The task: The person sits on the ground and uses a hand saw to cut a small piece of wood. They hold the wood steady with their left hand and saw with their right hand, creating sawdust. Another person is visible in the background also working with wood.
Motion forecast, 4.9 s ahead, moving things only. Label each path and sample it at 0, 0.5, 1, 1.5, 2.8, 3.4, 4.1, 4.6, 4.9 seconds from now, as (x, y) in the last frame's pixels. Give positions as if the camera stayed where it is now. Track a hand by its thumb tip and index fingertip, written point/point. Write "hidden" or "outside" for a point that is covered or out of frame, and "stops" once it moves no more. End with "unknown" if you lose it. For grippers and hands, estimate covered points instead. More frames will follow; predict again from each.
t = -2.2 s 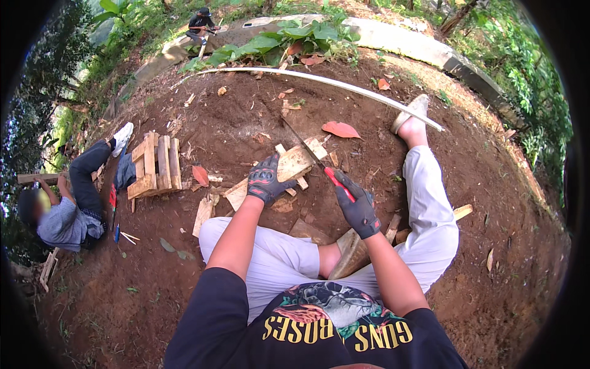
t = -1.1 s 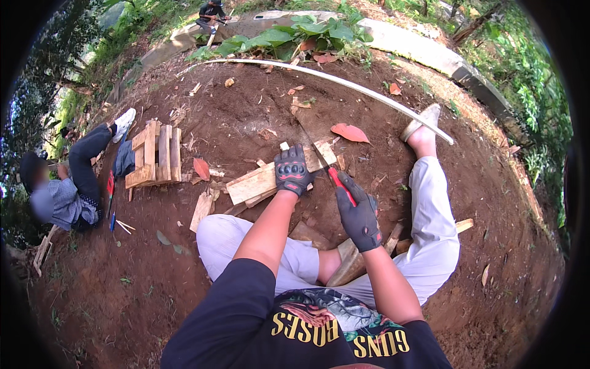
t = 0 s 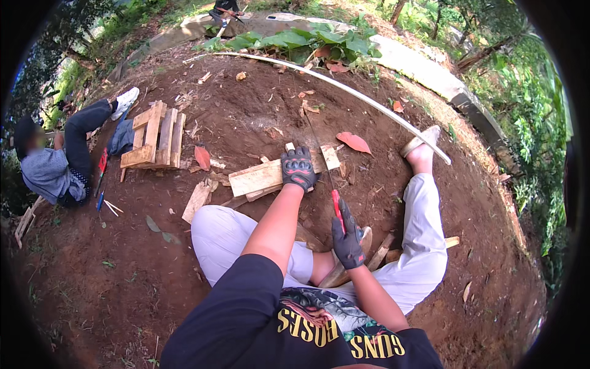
hand saw with red handle: (328, 173) (351, 208) (345, 201) (340, 186) (359, 209) (317, 149) (351, 208) (310, 140) (335, 182)
right hand: (336, 219)/(341, 201) (366, 257)/(370, 238) (368, 244)/(369, 228) (362, 220)/(363, 202) (381, 254)/(383, 234) (336, 178)/(337, 165) (372, 251)/(372, 232) (324, 170)/(325, 157) (356, 224)/(357, 208)

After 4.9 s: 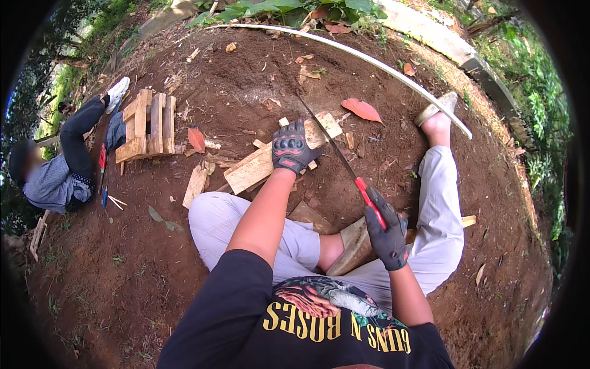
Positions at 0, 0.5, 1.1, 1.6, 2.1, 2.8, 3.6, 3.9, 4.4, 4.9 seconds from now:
hand saw with red handle: (343, 160) (309, 103) (361, 187) (323, 125) (328, 127) (328, 127) (315, 143) (327, 154) (376, 225) (389, 222)
flat wooden plank: (283, 152) (282, 157) (286, 153) (286, 154) (281, 150) (289, 150) (291, 152) (294, 146) (305, 186) (296, 206)
left hand: (321, 149)/(300, 120) (325, 150)/(306, 122) (323, 149)/(303, 121) (322, 151)/(303, 123) (314, 155)/(295, 119) (314, 159)/(291, 126) (317, 155)/(296, 127) (317, 153)/(297, 124) (329, 202)/(320, 168) (319, 223)/(310, 201)
right hand: (367, 209)/(369, 190) (330, 138)/(332, 123) (381, 239)/(384, 217) (338, 156)/(340, 141) (348, 148)/(349, 133) (345, 151)/(348, 135) (325, 195)/(329, 166) (323, 233)/(333, 196) (372, 266)/(387, 238) (391, 288)/(405, 266)

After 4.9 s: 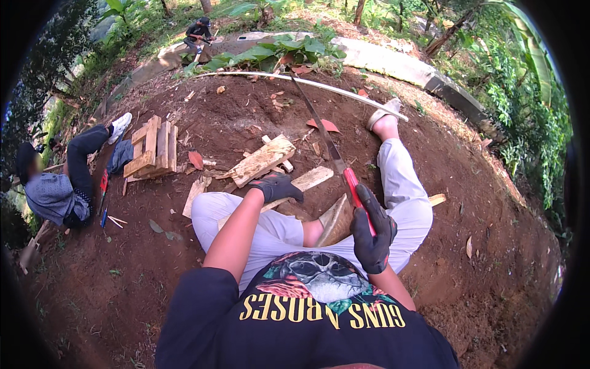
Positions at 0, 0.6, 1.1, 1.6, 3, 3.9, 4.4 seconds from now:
hand saw with red handle: (336, 155) (359, 158) (364, 163) (350, 175) (292, 136) (301, 150) (296, 142)
flat wooden plank: (278, 195) (265, 175) (257, 164) stops
left hand: (298, 204)/(290, 193) (290, 167)/(276, 155) (273, 148)/(265, 140) (286, 162)/(268, 139) (292, 158)/(271, 141) stops
right hand: (358, 210)/(360, 187) (386, 205)/(388, 184) (386, 206)/(387, 188) (372, 210)/(373, 194) (314, 158)/(311, 152) (325, 173)/(324, 168) (317, 163)/(317, 159)

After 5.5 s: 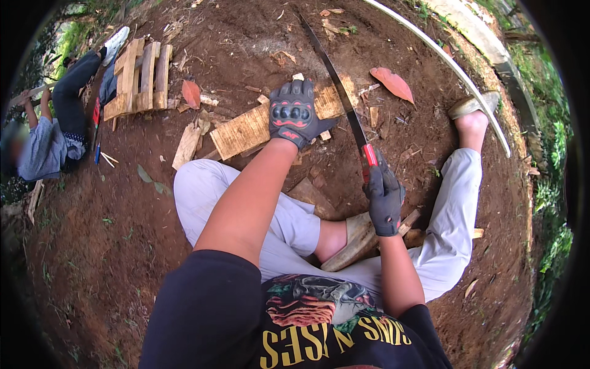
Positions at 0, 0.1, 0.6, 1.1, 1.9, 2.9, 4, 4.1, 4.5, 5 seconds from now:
hand saw with red handle: (353, 120) (348, 110) (355, 125) (348, 106) (359, 125) (348, 86) (383, 157) (374, 142) (337, 59) (379, 167)
right hand: (372, 167)/(371, 156) (369, 158)/(369, 146) (372, 176)/(372, 162) (363, 163)/(364, 148) (377, 181)/(375, 172) (363, 135)/(373, 111) (399, 222)/(408, 196) (392, 202)/(400, 175) (355, 93)/(362, 74) (391, 234)/(402, 208)

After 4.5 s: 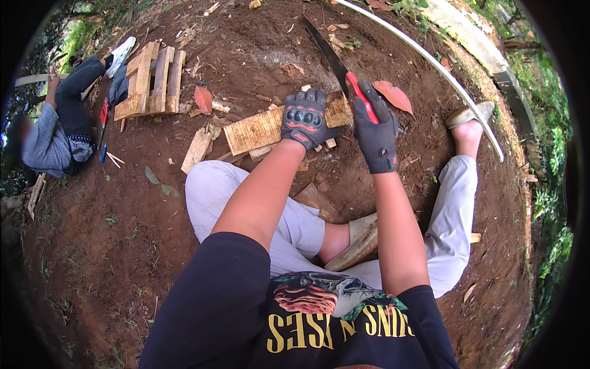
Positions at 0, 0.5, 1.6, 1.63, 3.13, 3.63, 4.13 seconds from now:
hand saw with red handle: (342, 73) (379, 171) (343, 74) (344, 72) (350, 109) (368, 158) (342, 67)
right hand: (358, 105)/(364, 88) (391, 232)/(401, 209) (356, 113)/(361, 92) (356, 112)/(361, 92) (360, 158)/(369, 135) (374, 214)/(384, 193) (351, 104)/(357, 84)

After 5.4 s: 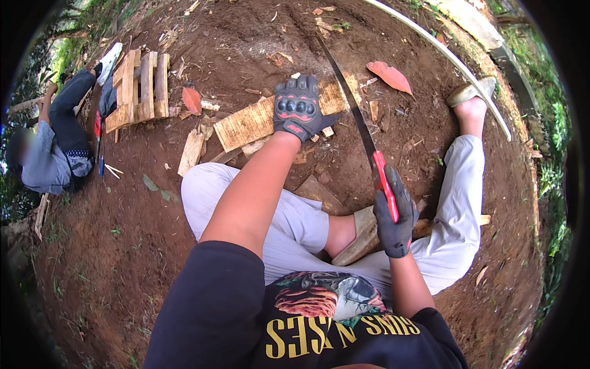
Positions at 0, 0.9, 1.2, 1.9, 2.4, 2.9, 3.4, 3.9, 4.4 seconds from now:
hand saw with red handle: (364, 133) (334, 86) (338, 87) (315, 119) (330, 121) (323, 109) (302, 100) (347, 152) (314, 99)
flat wooden plank: (287, 113) (279, 104) (282, 97) (285, 127) (293, 127) (294, 125) (294, 122) (299, 127) (299, 119)
left hand: (333, 115)/(310, 78) (301, 129)/(278, 85) (297, 129)/(279, 87) (318, 149)/(281, 101) (315, 130)/(286, 94) (318, 130)/(284, 93) (324, 120)/(300, 96) (333, 123)/(296, 92) (334, 120)/(302, 85)
right hand: (375, 190)/(384, 166) (340, 129)/(349, 96) (339, 130)/(348, 97) (330, 175)/(331, 150) (346, 166)/(349, 133) (332, 159)/(334, 119) (335, 155)/(326, 121) (375, 210)/(375, 176) (342, 151)/(336, 117)

